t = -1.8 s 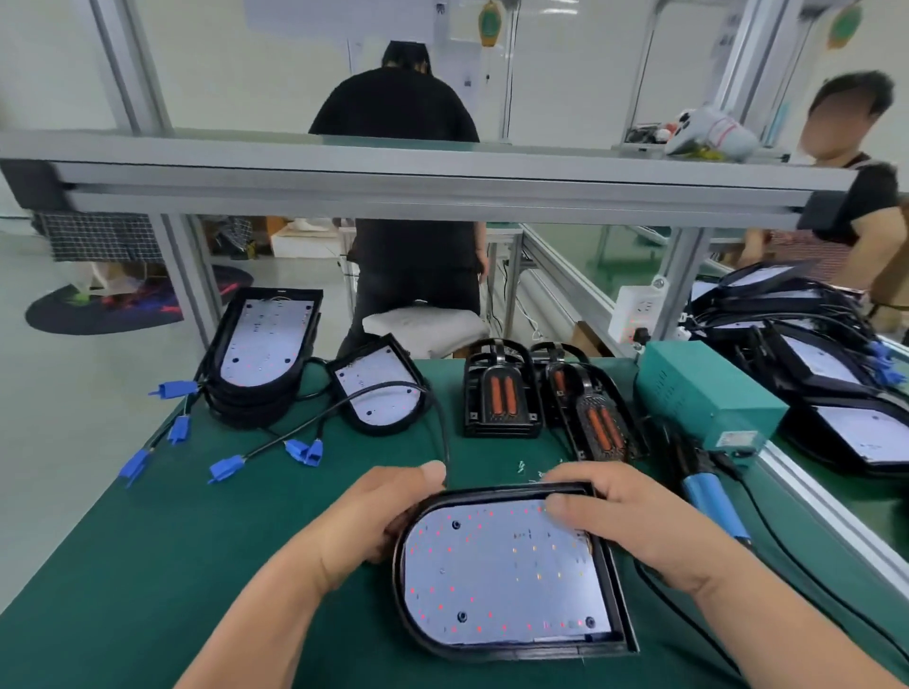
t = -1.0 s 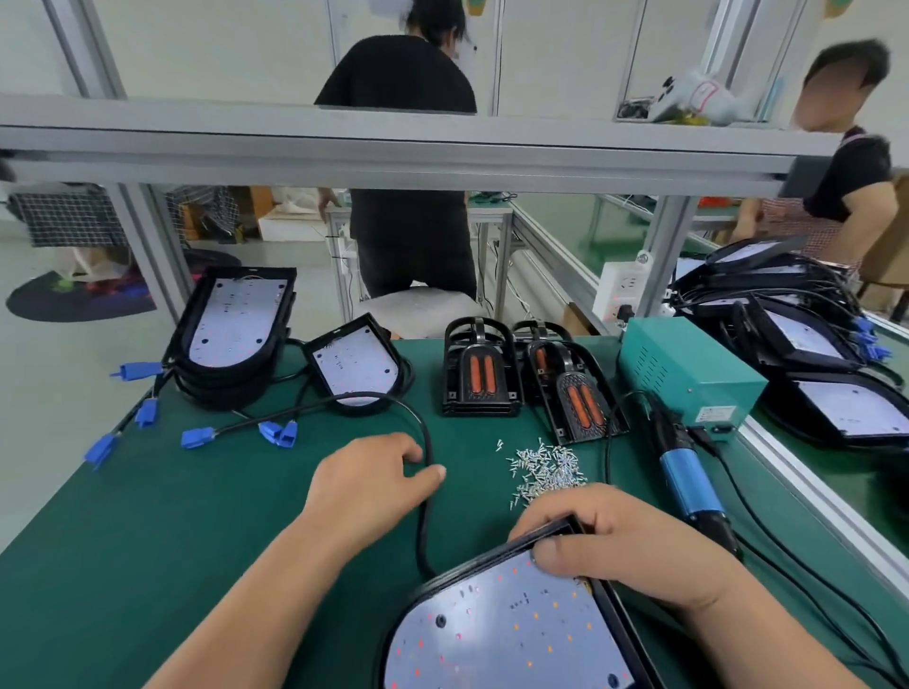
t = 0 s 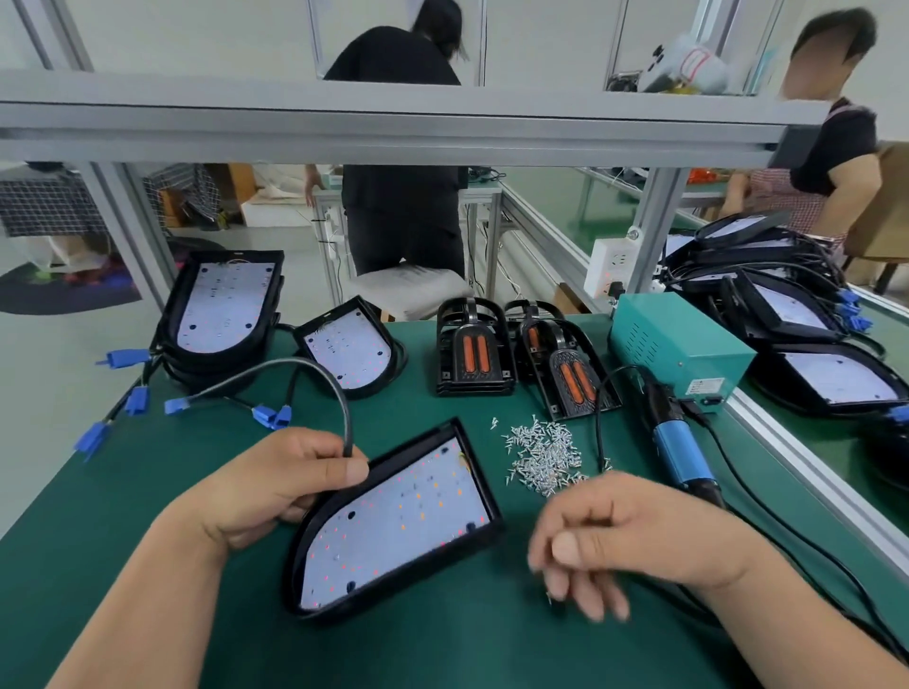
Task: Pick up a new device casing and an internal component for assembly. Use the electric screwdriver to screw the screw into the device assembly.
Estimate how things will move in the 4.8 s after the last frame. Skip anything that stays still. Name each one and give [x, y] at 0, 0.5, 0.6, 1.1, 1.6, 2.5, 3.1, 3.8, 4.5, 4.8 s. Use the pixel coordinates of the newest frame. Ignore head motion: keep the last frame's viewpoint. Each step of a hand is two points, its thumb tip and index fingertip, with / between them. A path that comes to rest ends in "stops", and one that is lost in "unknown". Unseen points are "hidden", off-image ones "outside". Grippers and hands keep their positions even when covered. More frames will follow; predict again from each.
black casing with white LED board and cable: [393, 523] [416, 536] [426, 545] [488, 573] [502, 577] [499, 587] [489, 602] [504, 582] [506, 581] [507, 575]
black insert with two orange strips: [574, 379] [574, 379] [574, 379] [574, 379] [568, 379] [503, 497] [501, 577] [507, 569] [525, 566] [525, 566]
left hand: [369, 476]/[366, 482] [387, 480]/[382, 487] [397, 487]/[391, 494] [459, 502]/[421, 514] [472, 506]/[473, 498] [441, 501]/[428, 524] [457, 473]/[405, 508] [450, 531]/[446, 530] [461, 512]/[453, 521] [460, 490]/[447, 518]
right hand: [543, 544]/[529, 553] [498, 521]/[495, 522] [502, 498]/[493, 499] [554, 364]/[545, 355] [537, 364]/[574, 344] [530, 542]/[471, 443] [527, 636]/[456, 537] [530, 574]/[490, 506] [644, 445]/[682, 419] [648, 461]/[691, 449]

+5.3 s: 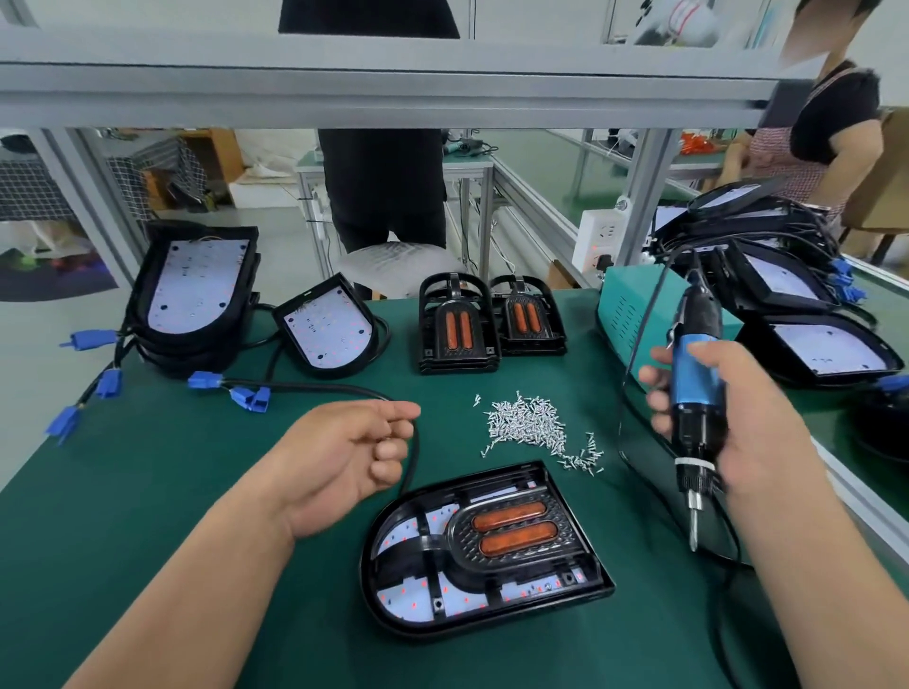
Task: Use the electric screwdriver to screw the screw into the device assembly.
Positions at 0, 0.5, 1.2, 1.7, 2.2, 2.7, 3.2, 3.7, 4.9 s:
blue and black electric screwdriver: [697, 376] [697, 358] [635, 378] [618, 370] [612, 367] [607, 367] [653, 362] [661, 360] [626, 353]
small silver screw: hidden hidden [461, 433] [464, 439] [466, 444] [465, 448] [515, 460] [539, 484] [534, 488]
left hand: [390, 443]/[421, 422] [434, 414]/[437, 432] [451, 438]/[462, 435] [457, 446]/[461, 437] [461, 452]/[460, 441] [455, 449]/[462, 440] [463, 460]/[443, 482] [470, 491]/[442, 501] [477, 483]/[448, 496]
right hand: [678, 352]/[655, 358] [690, 315]/[687, 324] [618, 333]/[620, 347] [606, 324]/[606, 337] [600, 319]/[600, 331] [603, 318]/[593, 327] [651, 311]/[640, 319] [648, 308]/[637, 314] [582, 327]/[592, 325]

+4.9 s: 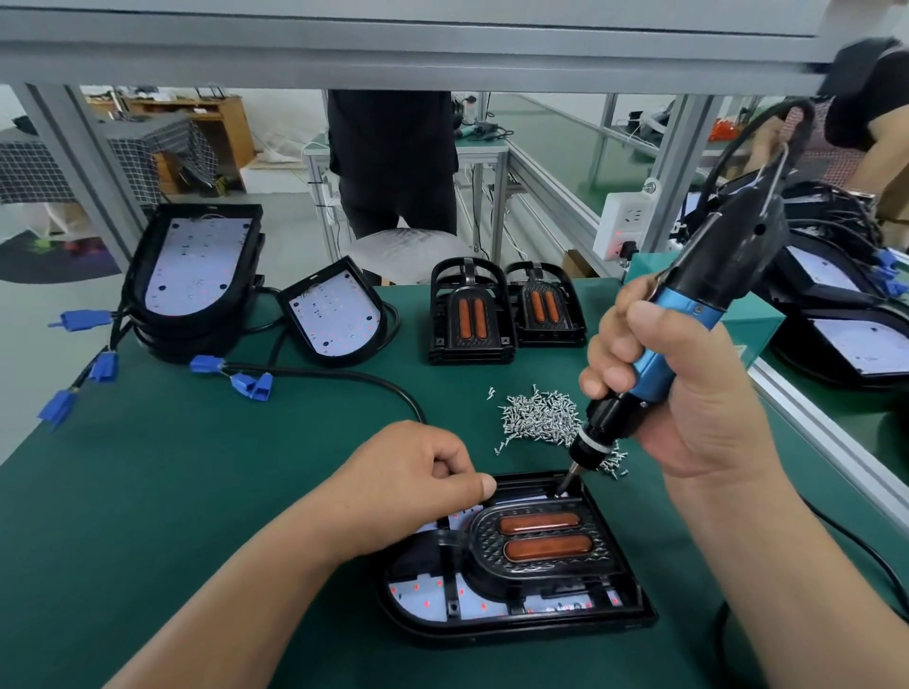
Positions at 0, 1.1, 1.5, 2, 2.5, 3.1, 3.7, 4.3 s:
black casing with white LED board and cable: [511, 557] [512, 580] [522, 586] [526, 568] stops
blue and black electric screwdriver: [670, 345] [679, 355] [685, 352] [665, 355] [637, 356] [637, 349] [617, 344] [621, 350]
small silver screw: [558, 494] [569, 518] hidden hidden hidden hidden hidden hidden
left hand: [491, 483]/[460, 497] [499, 498]/[463, 502] [505, 506]/[470, 510] [423, 439]/[451, 430] [455, 416]/[459, 440] [461, 455]/[476, 439] [462, 459]/[470, 445] [455, 447]/[465, 434]
right hand: [617, 315]/[628, 313] [660, 337]/[606, 305] [667, 320]/[621, 297] [663, 297]/[649, 310] [661, 291]/[631, 314] [661, 286]/[633, 304] [617, 294]/[601, 305] [614, 306]/[611, 313]

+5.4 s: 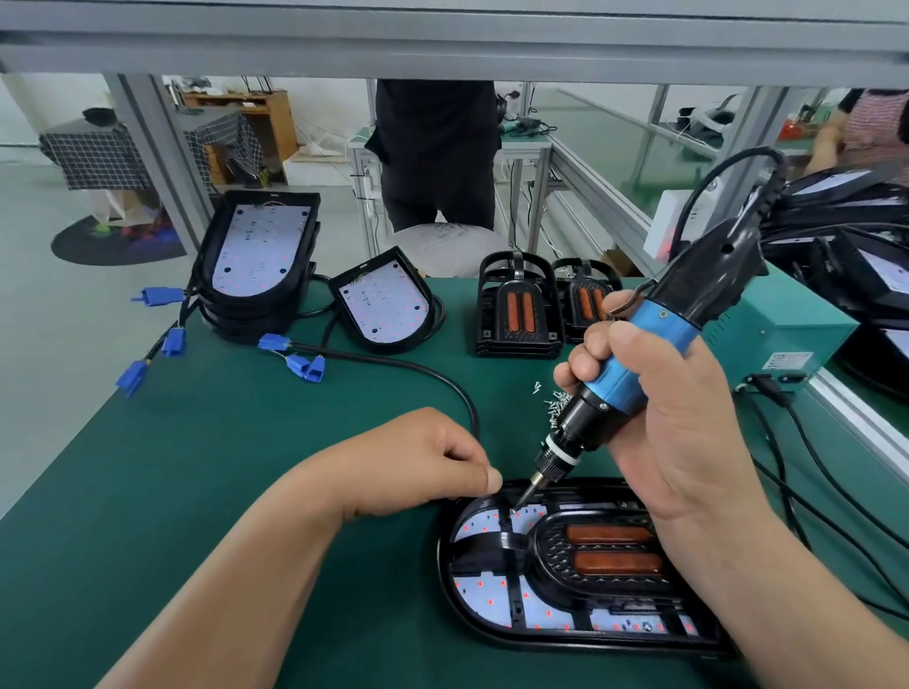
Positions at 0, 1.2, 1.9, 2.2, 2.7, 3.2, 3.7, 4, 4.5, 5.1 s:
black casing with white LED board and cable: [575, 567] [574, 565] [559, 605] [557, 616] [573, 531] stops
blue and black electric screwdriver: [642, 355] [615, 363] [685, 343] [687, 353] [710, 343] [712, 350] [711, 347] [715, 343] [722, 335] [709, 339]
small silver screw: hidden hidden hidden hidden hidden hidden hidden hidden [499, 417] [511, 431]
left hand: [501, 482]/[473, 501] [502, 485]/[473, 499] [503, 486]/[485, 498] [523, 528]/[516, 519] [505, 448]/[482, 468] [459, 417]/[480, 406] [471, 423]/[500, 412] [489, 398]/[495, 416] [497, 428]/[516, 415] [503, 442]/[519, 429]
right hand: [601, 334]/[608, 310] [565, 362]/[569, 326] [651, 338]/[645, 280] [659, 336]/[656, 295] [687, 320]/[693, 286] [691, 320]/[696, 289] [688, 319]/[696, 288] [692, 315]/[698, 287] [707, 299]/[722, 275] [688, 305]/[703, 281]

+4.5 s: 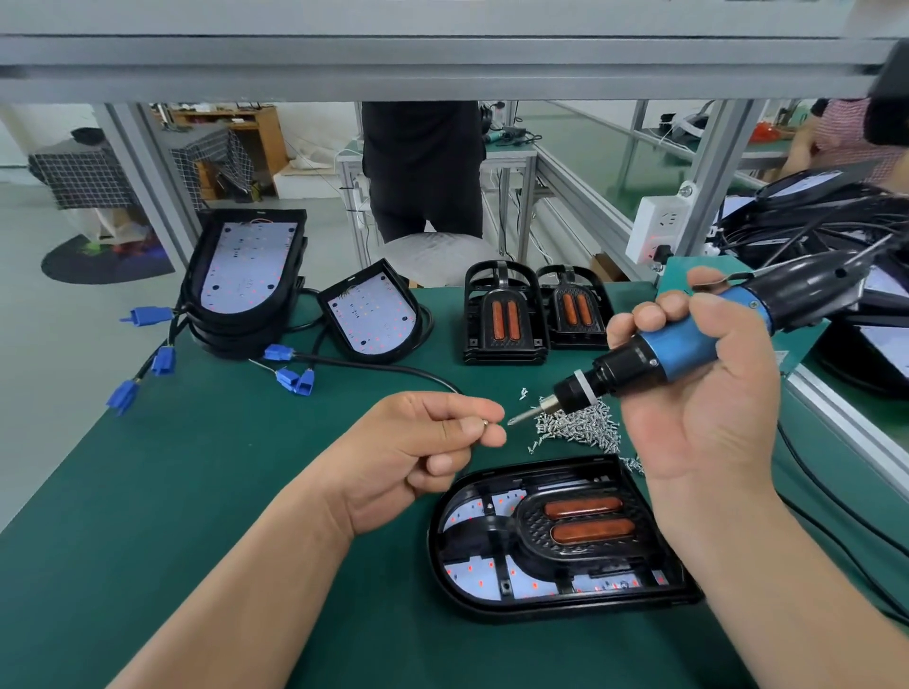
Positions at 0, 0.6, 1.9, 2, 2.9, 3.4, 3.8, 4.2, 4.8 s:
blue and black electric screwdriver: [692, 338] [679, 342] [655, 370] [644, 377] [611, 416] [615, 408] [682, 342] [663, 353] [658, 344]
small silver screw: [487, 423] [500, 437] [515, 555] [517, 563] [507, 596] stops
left hand: [481, 434]/[500, 421] [488, 449]/[504, 435] [497, 487]/[468, 506] [498, 488]/[468, 507] [499, 488]/[475, 503] [496, 489]/[468, 506] [493, 491]/[460, 512] [462, 436]/[483, 436] [485, 443]/[496, 438]
right hand: [676, 304]/[690, 280] [658, 310]/[671, 287] [615, 341]/[609, 321] [599, 355]/[591, 331] [570, 410]/[550, 368] [575, 389]/[546, 351] [672, 299]/[664, 303] [653, 314]/[657, 322] [646, 301]/[646, 308]

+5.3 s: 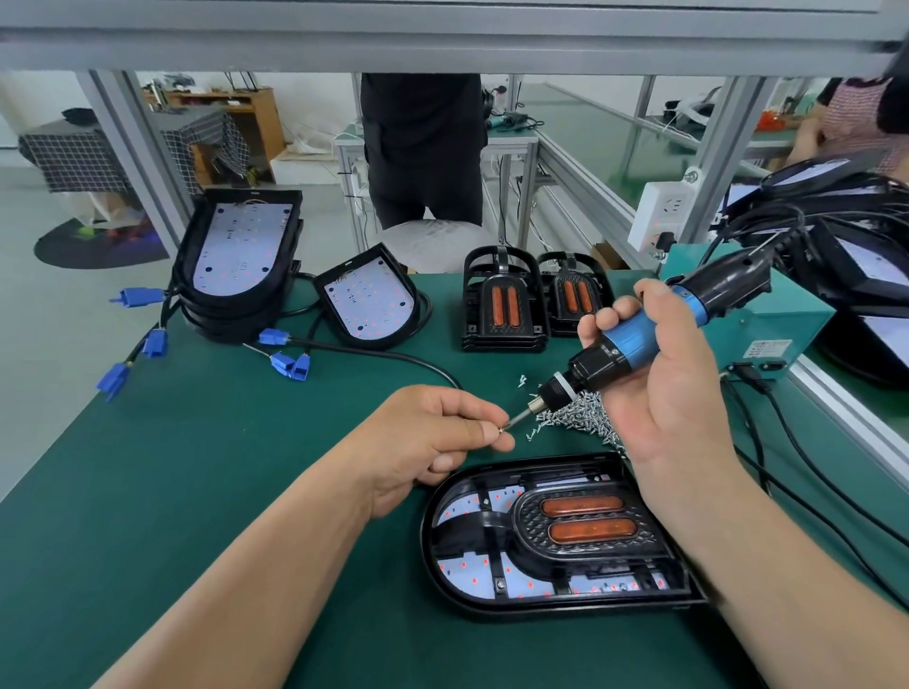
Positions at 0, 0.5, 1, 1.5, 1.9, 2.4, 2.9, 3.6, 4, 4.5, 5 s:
blue and black electric screwdriver: [648, 331] [651, 332] [650, 331] [643, 334] [691, 333] [778, 342] [803, 369] [815, 366] [743, 361] [731, 353] [727, 355]
small silver screw: [501, 429] [502, 424] [503, 425] [506, 430] [532, 435] [620, 498] [655, 556] [635, 537] [559, 477] [552, 457] [544, 450]
left hand: [486, 435]/[495, 426] [488, 432]/[495, 422] [488, 437]/[494, 422] [491, 442]/[494, 423] [498, 435]/[501, 447] [517, 468]/[514, 466] [516, 470]/[514, 466] [523, 438]/[523, 419] [561, 481]/[560, 447] [543, 467]/[543, 466] [541, 458]/[535, 458]
right hand: [637, 287]/[635, 294] [649, 285]/[641, 296] [653, 281]/[641, 292] [650, 285]/[632, 296] [697, 280]/[677, 297] [779, 285]/[748, 293] [792, 313]/[752, 314] [817, 312]/[783, 309] [748, 307]/[730, 317] [738, 301]/[721, 310] [771, 309]/[719, 303]

